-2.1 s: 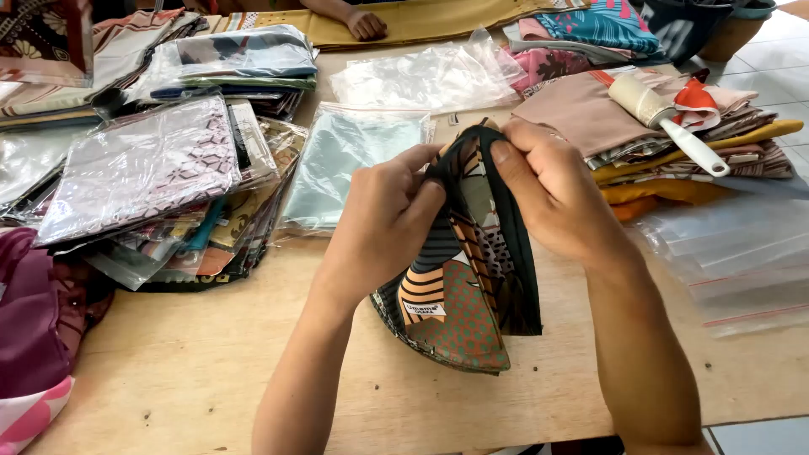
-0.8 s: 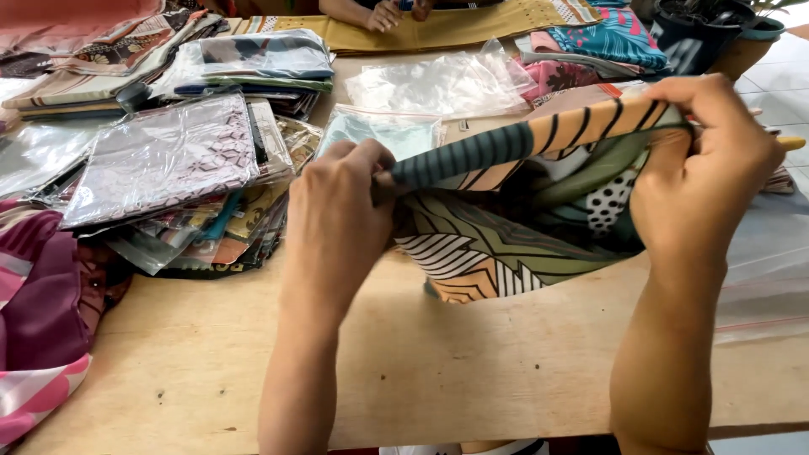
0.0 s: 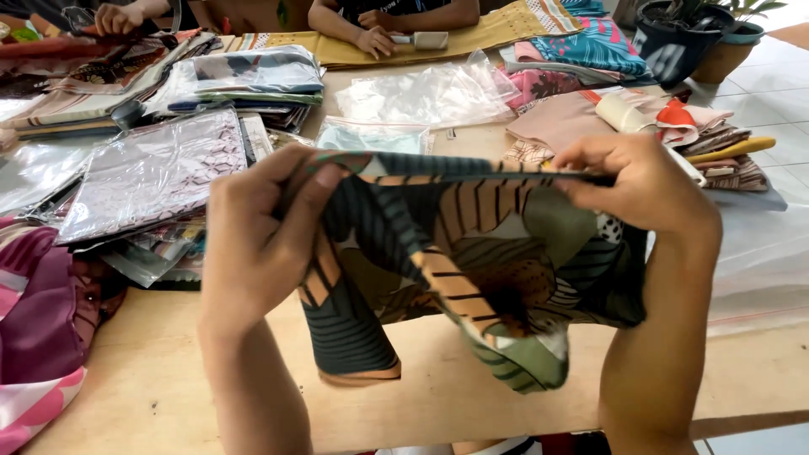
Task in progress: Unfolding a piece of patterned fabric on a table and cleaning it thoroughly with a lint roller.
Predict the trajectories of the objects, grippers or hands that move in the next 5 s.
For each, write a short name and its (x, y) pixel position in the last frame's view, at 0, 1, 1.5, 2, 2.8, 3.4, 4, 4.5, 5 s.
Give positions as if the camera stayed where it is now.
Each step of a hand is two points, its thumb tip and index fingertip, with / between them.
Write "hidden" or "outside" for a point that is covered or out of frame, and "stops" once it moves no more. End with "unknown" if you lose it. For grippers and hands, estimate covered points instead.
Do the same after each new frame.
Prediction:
green and orange leaf-patterned fabric: (468, 253) (403, 312) (446, 300) (441, 391) (432, 421) (429, 441) (429, 422) (429, 366) (418, 372)
left hand: (332, 170)/(349, 179) (192, 305)/(162, 296) (280, 399)/(270, 298) (445, 240)/(435, 226) (482, 241)/(517, 281) (488, 287)/(460, 331) (473, 275)/(448, 319) (382, 199)/(396, 209) (401, 218)/(420, 259)
right hand: (560, 185)/(554, 173) (684, 167)/(659, 175) (739, 18)/outside (545, 165)/(507, 135) (521, 189)/(520, 176) (493, 292)/(507, 200) (486, 260)/(502, 204) (529, 186)/(514, 148) (524, 191)/(493, 220)

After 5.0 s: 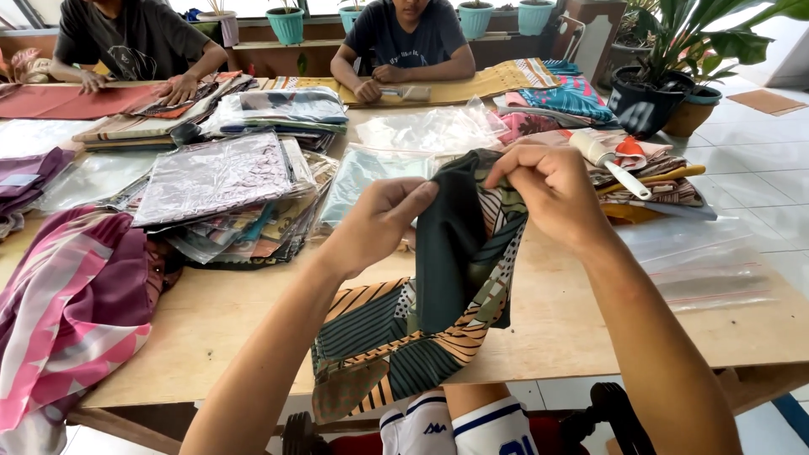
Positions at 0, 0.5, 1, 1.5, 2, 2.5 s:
green and orange leaf-patterned fabric: (436, 291) (436, 310) (442, 318) (434, 294) (433, 272) (445, 235)
left hand: (427, 186)/(439, 216) (457, 210)/(457, 233) (462, 227)/(480, 236) (420, 177)/(427, 190) (456, 168)/(424, 166) (358, 129)/(337, 88)
right hand: (507, 167)/(487, 183) (456, 219)/(466, 197) (480, 215)/(479, 211) (502, 191)/(481, 209) (515, 214)/(521, 165) (563, 170)/(537, 161)

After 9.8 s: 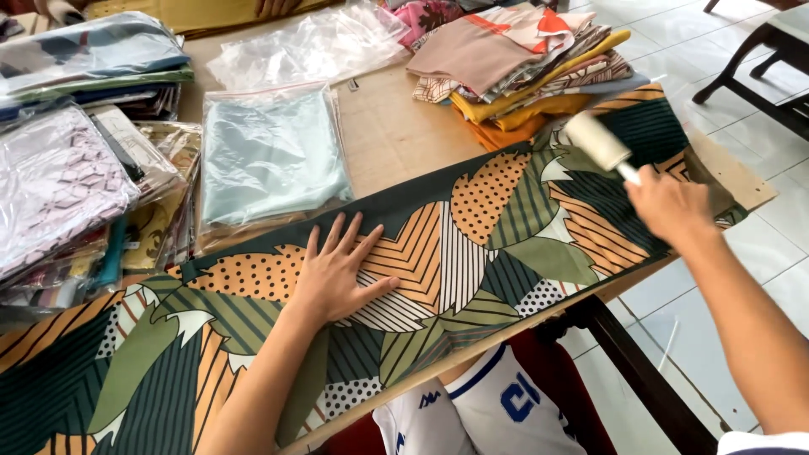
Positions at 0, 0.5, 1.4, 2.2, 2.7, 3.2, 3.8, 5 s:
white-handled lint roller: (609, 152) (563, 201) (552, 281) (621, 162) (611, 169) (672, 187) (698, 206) (660, 211)
right hand: (629, 181)/(651, 188) (602, 238)/(614, 243) (605, 315)/(617, 316) (659, 193)/(675, 202) (650, 198)/(666, 207) (699, 224)/(718, 233) (735, 259)/(749, 272) (703, 267)/(718, 264)

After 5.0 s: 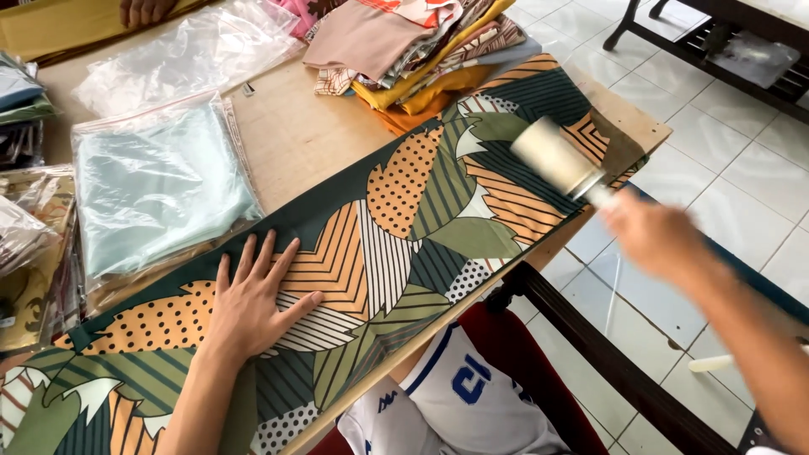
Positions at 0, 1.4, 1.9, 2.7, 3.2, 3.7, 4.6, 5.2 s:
white-handled lint roller: (569, 168) (506, 169) (516, 126) (568, 78) (573, 114) (580, 162) (571, 184) (651, 146)
left hand: (319, 295)/(297, 238) (371, 327)/(360, 260) (373, 328)/(360, 259) (372, 326)/(359, 260) (372, 327)/(361, 260) (372, 329)/(361, 262) (370, 326)/(360, 261) (369, 325)/(350, 258)
right hand: (613, 215)/(626, 209) (546, 191)/(561, 193) (553, 148)/(566, 152) (578, 116)/(593, 126) (597, 156)/(610, 164) (621, 194)/(638, 204) (608, 231)/(620, 235) (663, 187)/(679, 206)

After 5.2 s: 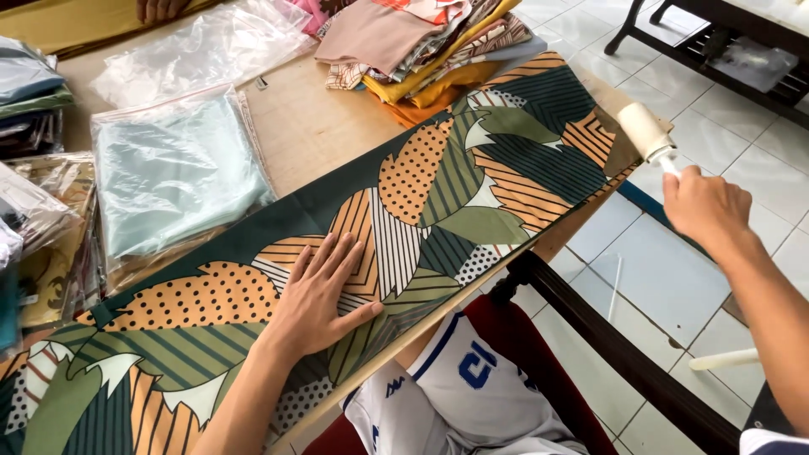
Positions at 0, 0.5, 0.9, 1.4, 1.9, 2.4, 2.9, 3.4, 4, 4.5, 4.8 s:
white-handled lint roller: (651, 139) (528, 191) (498, 172) (560, 90) (521, 110) (349, 207) (346, 220) (441, 185) (481, 207) (562, 200) (396, 314)
left hand: (379, 305)/(360, 241) (367, 296)/(341, 234) (368, 297)/(342, 235) (370, 298)/(344, 234) (343, 267)/(303, 226) (322, 254)/(290, 226) (314, 254)/(289, 226) (311, 253)/(289, 223) (311, 256)/(289, 227) (311, 257)/(290, 227) (305, 254)/(287, 227)
right hand: (663, 177)/(678, 196) (563, 229)/(579, 239) (542, 208)/(560, 206) (562, 136)/(584, 135) (538, 151)/(557, 153) (387, 241)/(406, 236) (392, 257)/(412, 254) (470, 238)/(486, 244) (517, 265)/(534, 269) (568, 256)/(590, 270) (458, 348)/(478, 348)

